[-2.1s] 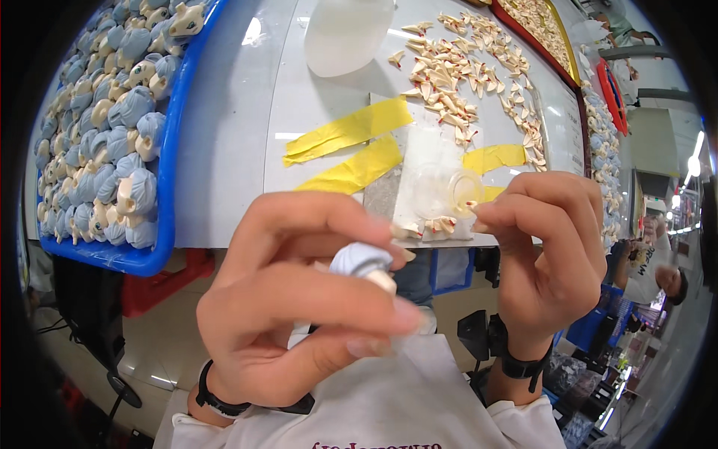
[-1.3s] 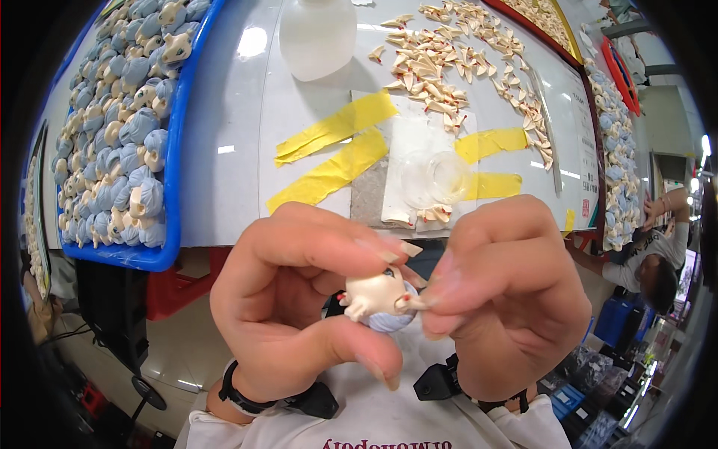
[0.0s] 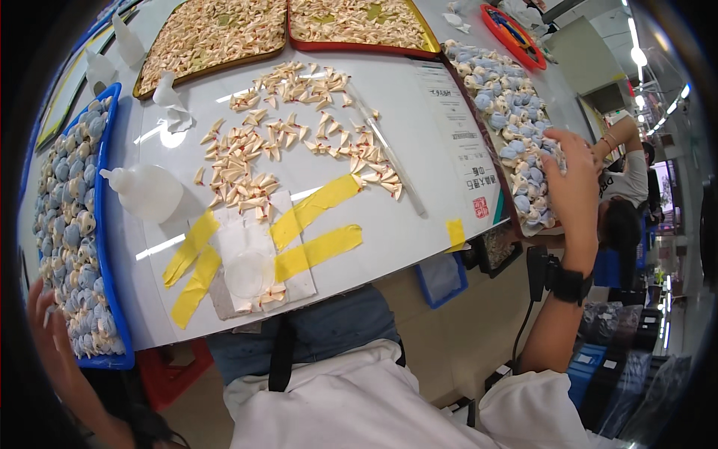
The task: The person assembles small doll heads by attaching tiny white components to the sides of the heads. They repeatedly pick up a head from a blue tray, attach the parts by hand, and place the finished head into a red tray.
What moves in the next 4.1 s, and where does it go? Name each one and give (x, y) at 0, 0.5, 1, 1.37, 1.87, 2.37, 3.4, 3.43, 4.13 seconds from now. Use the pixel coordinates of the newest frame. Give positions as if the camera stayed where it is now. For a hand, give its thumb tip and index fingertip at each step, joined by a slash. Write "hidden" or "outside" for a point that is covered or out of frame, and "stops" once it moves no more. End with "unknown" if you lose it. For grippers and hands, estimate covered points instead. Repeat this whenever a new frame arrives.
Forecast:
blue-haired doll head: hidden hidden hidden (57, 303) (161, 373) (224, 380) (195, 372) (195, 372) (210, 367)
tiny white doll ear: hidden (380, 112) (416, 131) hidden hidden hidden hidden hidden (255, 383)
left hand: (51, 317)/(43, 287) (70, 283)/(58, 250) (63, 306)/(57, 287) (57, 309)/(52, 289) (176, 393)/(160, 359) (245, 404)/(230, 364) (223, 414)/(196, 364) (223, 413)/(197, 363) (241, 419)/(202, 339)
right hand: (550, 156)/(551, 137) (397, 117)/(392, 102) (433, 134)/(434, 128) (434, 130)/(436, 122) (452, 133)/(457, 127) (475, 215)/(470, 200) (270, 247)/(259, 242) (271, 247)/(260, 241) (255, 377)/(262, 369)

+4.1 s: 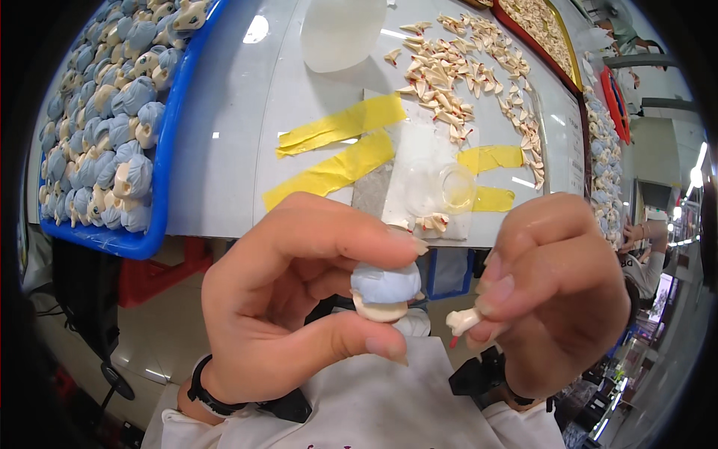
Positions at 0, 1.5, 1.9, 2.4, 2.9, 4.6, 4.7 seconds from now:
blue-haired doll head: (385, 290) (385, 302) (353, 288) (341, 282) (316, 277) (383, 311) (383, 311)
tiny white doll ear: (462, 321) (414, 320) (379, 299) (363, 296) (314, 286) hidden hidden
tiny white doll ear: hidden hidden hidden (533, 87) hidden (408, 312) (409, 313)
left hand: (419, 375)/(380, 243) (406, 347)/(380, 282) (388, 340)/(361, 257) (372, 335)/(345, 249) (381, 344)/(304, 235) (408, 384)/(342, 260) (410, 387)/(343, 263)
right hand: (455, 313)/(503, 301) (469, 274)/(505, 273) (502, 94)/(498, 82) (547, 93)/(545, 79) (575, 218)/(586, 204) (436, 295)/(436, 307) (436, 302)/(435, 313)

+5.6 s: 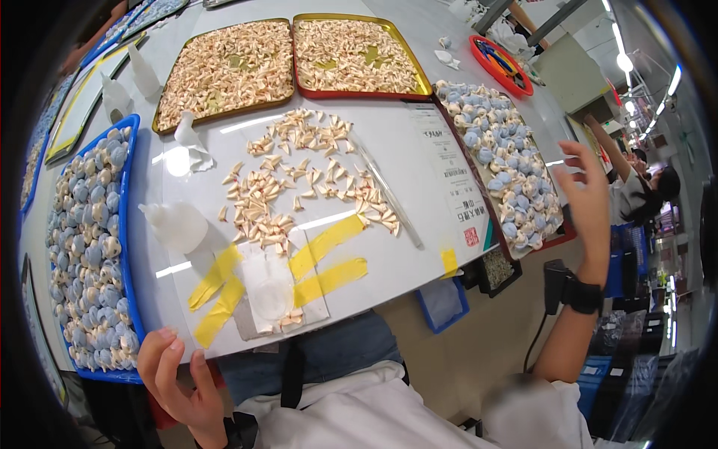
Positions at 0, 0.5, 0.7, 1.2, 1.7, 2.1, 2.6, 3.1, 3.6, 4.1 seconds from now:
handful of white doll ears: hidden hidden hidden (336, 47) (370, 34) (413, 78) (413, 160) stops
left hand: (189, 356)/(174, 343) (198, 354)/(196, 350) (214, 352)/(208, 351) (217, 354)/(213, 354) (212, 353)/(209, 351) (209, 347)/(208, 346) (205, 345)/(204, 343) (211, 346)/(211, 346) (222, 359)/(219, 357) (220, 359)/(220, 357)
right hand: (559, 169)/(561, 147) (361, 91)/(372, 55) (325, 74)/(333, 37) (328, 51)/(332, 44) (357, 33)/(366, 32) (392, 79)/(398, 84) (406, 131)/(412, 129) (349, 43)/(354, 35) (299, 45)/(308, 39) (302, 31)/(313, 30)

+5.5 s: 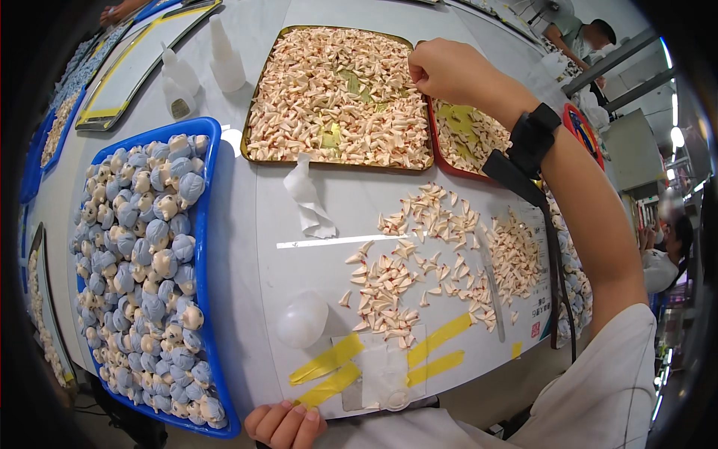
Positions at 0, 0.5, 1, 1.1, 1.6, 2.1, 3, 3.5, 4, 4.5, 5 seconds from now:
tiny white doll ear: hidden hidden hidden hidden hidden hidden (444, 135) (450, 156) (469, 177) (522, 223) (499, 174)
left hand: (320, 418)/(315, 415) (307, 411)/(310, 414) (307, 406)/(310, 409) (305, 406)/(308, 409) (307, 405)/(307, 408) (318, 420)/(314, 413) (310, 413)/(313, 415) (311, 414)/(314, 415) (311, 414)/(313, 414) (307, 411)/(312, 415) (305, 410)/(307, 410)
right hand: (429, 81)/(428, 79) (451, 73)/(458, 67) (556, 231)/(552, 225) (546, 252)/(545, 245) (497, 150)/(497, 110) (425, 74)/(426, 69) (466, 137)/(462, 121) (476, 154)/(472, 142) (492, 167)/(496, 156) (542, 224)/(538, 220) (512, 180)/(507, 168)

